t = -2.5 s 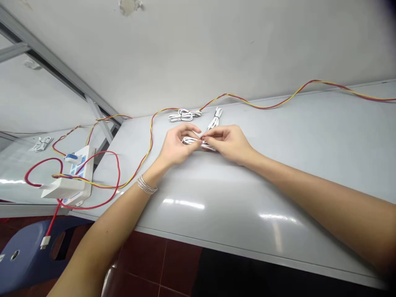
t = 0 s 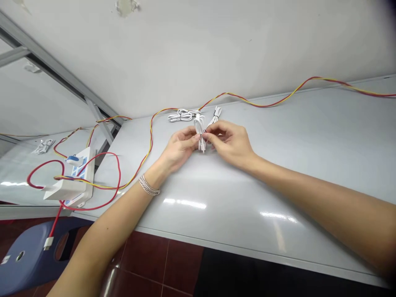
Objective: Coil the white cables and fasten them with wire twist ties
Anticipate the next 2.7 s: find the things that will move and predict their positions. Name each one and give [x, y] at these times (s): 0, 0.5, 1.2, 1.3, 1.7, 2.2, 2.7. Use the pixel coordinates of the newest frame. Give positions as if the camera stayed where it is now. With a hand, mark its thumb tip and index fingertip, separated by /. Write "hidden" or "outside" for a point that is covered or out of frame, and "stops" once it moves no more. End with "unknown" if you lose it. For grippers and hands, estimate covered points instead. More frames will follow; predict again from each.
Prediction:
coiled white cable: [200, 134] [203, 132] [191, 127] [191, 124] [189, 122] stops
coiled white cable: [215, 117] [215, 117] [214, 119] [214, 121] [213, 135] [223, 133] [226, 128]
black wire twist tie: [216, 116] [216, 116] [215, 117] [216, 120] [219, 135] [222, 135] hidden
left hand: [205, 135]/[205, 134] [202, 139]/[209, 139] [194, 133]/[191, 127] [200, 139]/[199, 132] [197, 142]/[201, 130] [224, 138]/[225, 134] [226, 135]/[228, 134]
right hand: [204, 134]/[205, 137] [202, 130]/[209, 136] [222, 132]/[212, 120] [219, 133]/[212, 124] [219, 121]/[214, 114] [238, 128]/[231, 121] [232, 132]/[228, 134]

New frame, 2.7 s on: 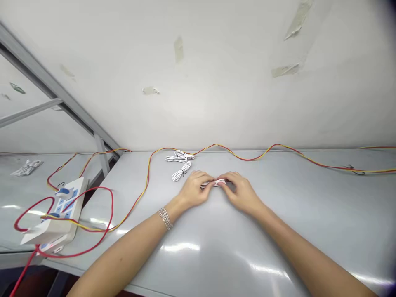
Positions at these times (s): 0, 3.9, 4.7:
left hand: [215, 184]/[217, 183] [223, 208]/[223, 201] [210, 184]/[209, 179]
right hand: [220, 183]/[216, 182] [215, 183]/[213, 182] [211, 188]/[210, 175]

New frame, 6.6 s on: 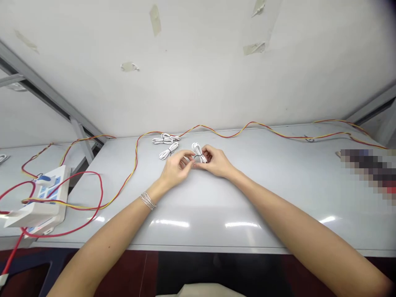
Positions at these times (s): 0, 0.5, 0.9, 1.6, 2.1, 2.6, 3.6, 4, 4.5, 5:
black wire twist tie: [197, 156] [197, 157] [197, 156] [198, 157] [196, 160] [197, 157] [194, 158] [191, 157] [183, 147] [186, 152]
left hand: [194, 162]/[194, 155] [192, 160]/[194, 159] [191, 160]/[194, 159] [192, 161]/[195, 160] [195, 160]/[193, 162] [196, 160]/[192, 162] [192, 160]/[191, 162] [189, 157]/[187, 158] [180, 147]/[177, 150] [181, 149]/[179, 153]
right hand: [194, 165]/[201, 157] [194, 166]/[201, 157] [194, 165]/[202, 157] [194, 166]/[202, 158] [197, 161]/[203, 157] [194, 164]/[199, 158] [193, 160]/[201, 164] [192, 164]/[195, 163] [197, 159]/[198, 156] [199, 154]/[198, 155]

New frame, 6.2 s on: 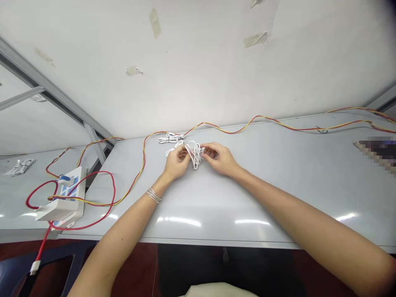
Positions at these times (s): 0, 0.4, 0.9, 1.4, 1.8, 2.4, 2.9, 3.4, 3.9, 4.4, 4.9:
left hand: [193, 153]/[193, 151] [197, 155]/[199, 155] [199, 157]/[202, 159] [197, 159]/[202, 155] [199, 158]/[199, 157] [198, 158]/[197, 158] [200, 157]/[197, 157] [198, 156]/[198, 157] [202, 160]/[201, 158] [200, 157]/[197, 159] [200, 158]/[199, 162]
right hand: [203, 155]/[198, 148] [203, 156]/[196, 146] [205, 152]/[202, 141] [209, 150]/[200, 145] [207, 153]/[197, 143] [197, 160]/[196, 156] [199, 157]/[197, 153] [201, 154]/[197, 151] [199, 156]/[196, 154] stops

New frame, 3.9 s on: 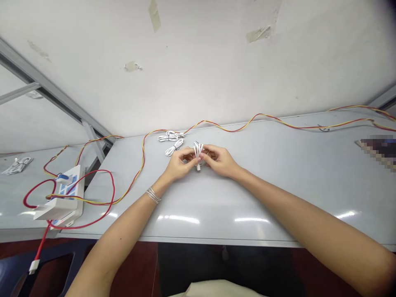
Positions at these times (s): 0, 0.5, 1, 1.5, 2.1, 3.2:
left hand: [202, 159]/[201, 156] [200, 156]/[197, 157] [201, 157]/[199, 161] [203, 163]/[200, 166] [197, 156]/[197, 159] [198, 150]/[198, 157]
right hand: [199, 155]/[197, 152] [201, 153]/[195, 154] [200, 155]/[194, 153] [201, 155]/[194, 153] [199, 156]/[195, 153] [201, 165]/[200, 166]

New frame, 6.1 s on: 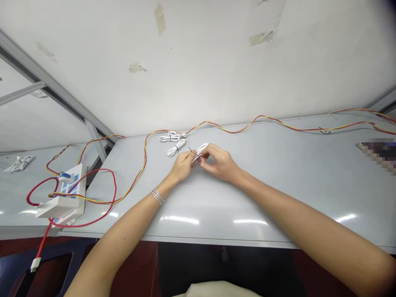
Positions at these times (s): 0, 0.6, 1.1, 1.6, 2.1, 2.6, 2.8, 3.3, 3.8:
coiled white cable: [199, 153] [199, 155] [202, 170] [200, 165] [204, 159] [201, 161] [200, 161] [200, 157] [201, 156]
black wire twist tie: [191, 152] [194, 155] [202, 167] [199, 161] [199, 156] [199, 159] [198, 158] stops
left hand: [198, 149]/[198, 162] [197, 150]/[196, 164] [205, 169]/[201, 176] [202, 158]/[196, 165] [203, 156]/[197, 158] [200, 159]/[196, 160] [199, 158]/[197, 159] [199, 154]/[196, 153] [197, 156]/[197, 157]
right hand: [203, 159]/[203, 161] [200, 162]/[201, 162] [200, 167]/[204, 167] [202, 159]/[203, 162] [199, 161]/[201, 152] [199, 160]/[201, 151] [200, 157]/[200, 150] [200, 158]/[198, 145] [198, 161]/[195, 159]

